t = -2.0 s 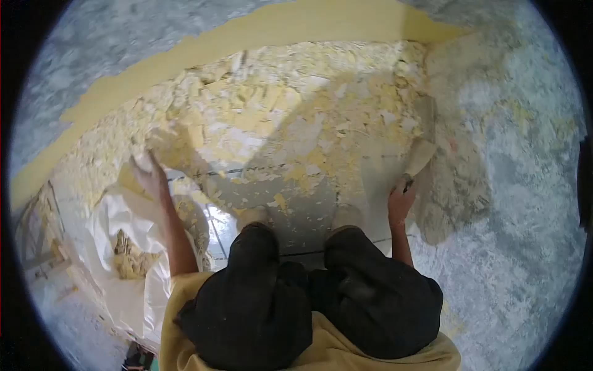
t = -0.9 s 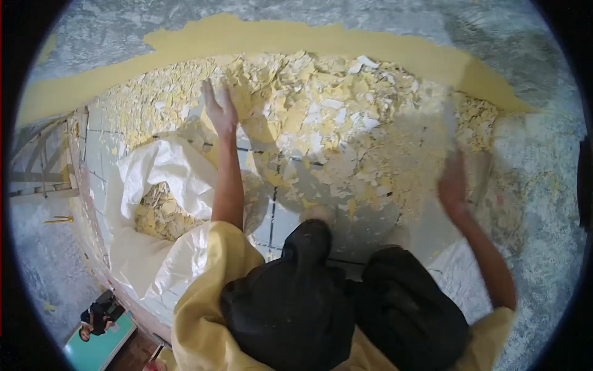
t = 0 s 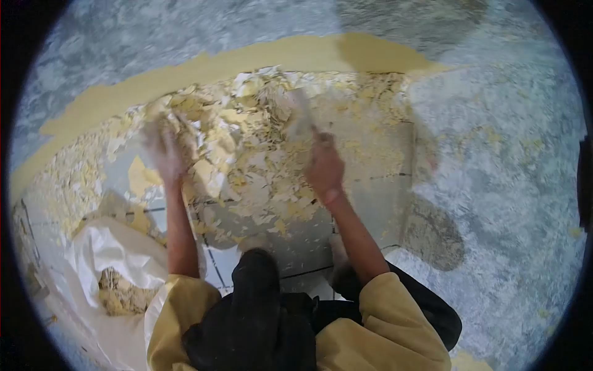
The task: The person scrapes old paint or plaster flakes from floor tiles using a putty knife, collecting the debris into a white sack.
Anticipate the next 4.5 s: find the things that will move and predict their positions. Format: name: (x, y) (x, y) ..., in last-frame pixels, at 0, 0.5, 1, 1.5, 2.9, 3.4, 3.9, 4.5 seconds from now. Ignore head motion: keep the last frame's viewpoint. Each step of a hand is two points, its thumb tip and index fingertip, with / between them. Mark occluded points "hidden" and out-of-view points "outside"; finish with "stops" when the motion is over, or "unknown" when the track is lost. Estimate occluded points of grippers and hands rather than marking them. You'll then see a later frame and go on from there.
putty knife with black handle: (307, 119) (404, 105) (329, 107) (407, 114) (356, 102) (354, 109) (401, 95) (365, 107)
large bunch of yellow and white paint flakes: (236, 125) (233, 121) (250, 120) (269, 112) stops
left hand: (166, 128)/(151, 120) (151, 106)/(131, 106) (193, 106)/(173, 100) (178, 118)/(159, 113) (207, 112)/(186, 102) stops
right hand: (318, 156)/(321, 129) (392, 121)/(406, 112) (329, 128)/(333, 113) (392, 130)/(403, 125) (366, 133)/(367, 112) (364, 138)/(368, 118) (398, 113)/(398, 110) (380, 110)/(390, 112)

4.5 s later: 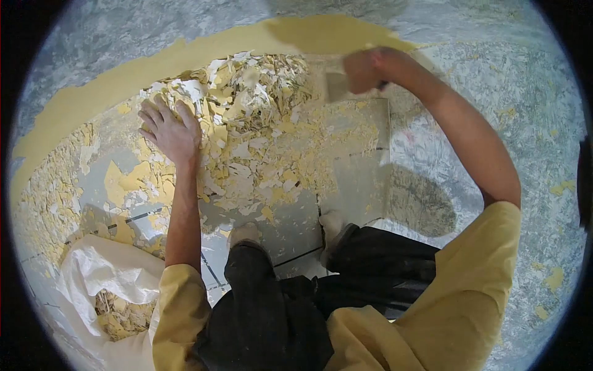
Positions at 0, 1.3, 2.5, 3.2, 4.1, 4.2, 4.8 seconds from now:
putty knife with black handle: (345, 85) (376, 143) (287, 116) (330, 93) (261, 149) (259, 152) (240, 186)
large bunch of yellow and white paint flakes: (248, 97) (248, 97) (232, 108) (228, 113) (234, 107) (226, 110) (136, 114)
right hand: (360, 87)/(370, 89) (373, 140)/(378, 141) (302, 116)/(310, 115) (319, 113)/(330, 95) (252, 148)/(249, 133) (247, 156)/(245, 141) (227, 191)/(222, 162)

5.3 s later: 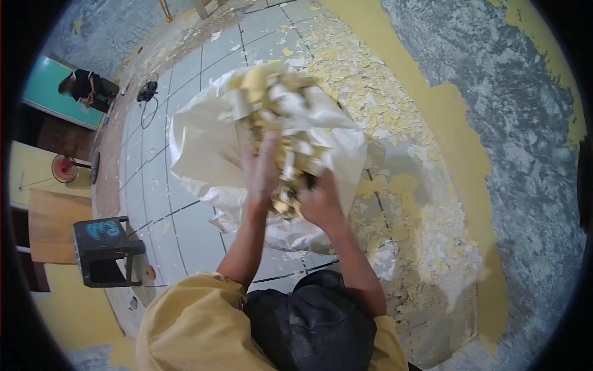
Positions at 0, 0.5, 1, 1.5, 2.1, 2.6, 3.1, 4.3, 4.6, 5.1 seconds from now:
putty knife with black handle: (309, 180) (360, 188) (454, 298) (461, 289) (445, 260) (434, 246) (314, 173) (408, 341) (405, 315) (409, 280)
large bunch of yellow and white paint flakes: (278, 125) (287, 162) hidden hidden hidden hidden hidden hidden hidden hidden
bunch of yellow and white paint flakes: hidden hidden (451, 254) (452, 257) (461, 244) (459, 216) (284, 160) hidden hidden hidden
bunch of yellow and white paint flakes: hidden hidden hidden hidden hidden hidden hidden (401, 274) (407, 278) (415, 262)
left hand: (282, 135)/(273, 118) (269, 148)/(250, 134) (433, 206)/(429, 182) (458, 222)/(455, 200) (462, 247)/(468, 229) (453, 223)/(457, 201) (239, 167)/(227, 151) (419, 213)/(418, 189) (419, 255)/(428, 231) (417, 262)/(427, 244)
right hand: (301, 177)/(298, 161) (364, 208)/(368, 188) (441, 305)/(451, 300) (452, 288)/(456, 289) (441, 261)/(449, 256) (428, 245)/(436, 236) (315, 191)/(315, 178) (408, 345)/(411, 346) (406, 313)/(408, 314) (405, 277)/(406, 280)

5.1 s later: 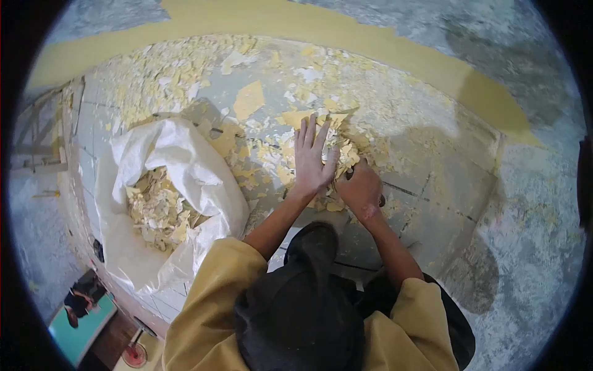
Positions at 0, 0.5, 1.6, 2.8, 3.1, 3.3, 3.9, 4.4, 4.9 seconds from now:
putty knife with black handle: (352, 171) (224, 206) (434, 190) (227, 160) (164, 200) (244, 141) (457, 174) (432, 162) (433, 100)
bunch of yellow and white paint flakes: (337, 148) (173, 180) hidden hidden hidden hidden hidden hidden hidden
bunch of yellow and white paint flakes: hidden hidden (324, 166) (199, 154) (147, 223) (163, 213) hidden hidden hidden
left hand: (336, 149)/(326, 122) (161, 199)/(143, 182) (246, 86)/(225, 80) (203, 159)/(172, 141) (139, 252)/(124, 260) (170, 211)/(155, 202) (314, 109)/(287, 90) (327, 128)/(299, 106) (310, 117)/(277, 103)
right hand: (343, 174)/(350, 172) (199, 222)/(201, 209) (445, 198)/(442, 190) (224, 173)/(225, 158) (178, 212)/(172, 197) (268, 163)/(257, 146) (462, 182)/(458, 184) (434, 168)/(433, 175) (441, 132)/(440, 111)

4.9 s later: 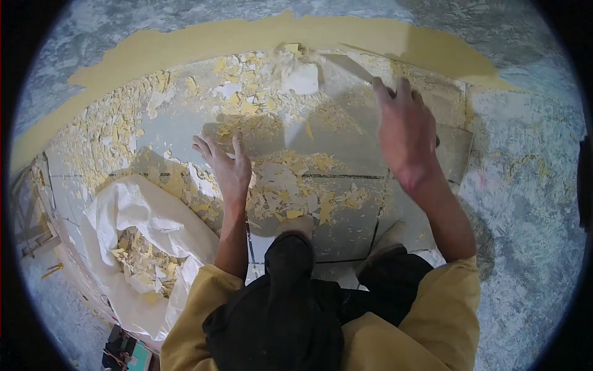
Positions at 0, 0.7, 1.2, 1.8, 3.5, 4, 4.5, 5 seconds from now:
putty knife with black handle: (366, 76) (337, 107) (349, 197) (375, 203) (388, 140) (430, 129) (365, 43) (468, 141)
left hand: (238, 138)/(203, 133) (193, 142)/(164, 142) (179, 183)/(160, 175) (180, 201)/(164, 193) (196, 197)/(183, 187) (197, 201)/(188, 192) stops
right hand: (385, 112)/(379, 86) (340, 152)/(339, 118) (365, 236)/(359, 205) (354, 218)/(357, 219) (382, 141)/(387, 146) (414, 157)/(414, 157) (355, 70)/(362, 71) (444, 157)/(442, 154)

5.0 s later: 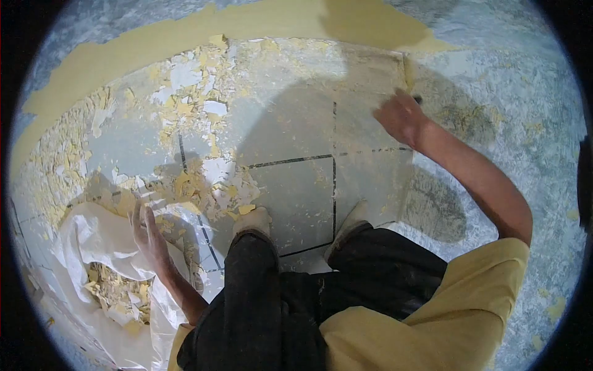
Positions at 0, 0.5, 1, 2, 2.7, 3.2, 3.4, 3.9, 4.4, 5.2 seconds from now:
putty knife with black handle: (410, 102) (323, 123) (210, 164) (182, 129) (174, 170) (178, 251) (174, 257) (169, 227) (173, 242) (159, 144)
left hand: (146, 210)/(138, 202) (146, 215)/(136, 209) (147, 219)/(139, 213) (139, 222)/(131, 216) (132, 239)/(124, 237) (145, 264)/(134, 263) (134, 278)/(130, 277) (104, 293)/(104, 296) unknown
right hand: (387, 122)/(385, 120) (313, 180)/(306, 179) (234, 184)/(233, 175) (190, 164)/(189, 156) (168, 155)/(172, 144) (181, 241)/(184, 232) (179, 249)/(181, 241) (174, 218)/(178, 210) (182, 231)/(184, 227) (166, 146)/(174, 141)

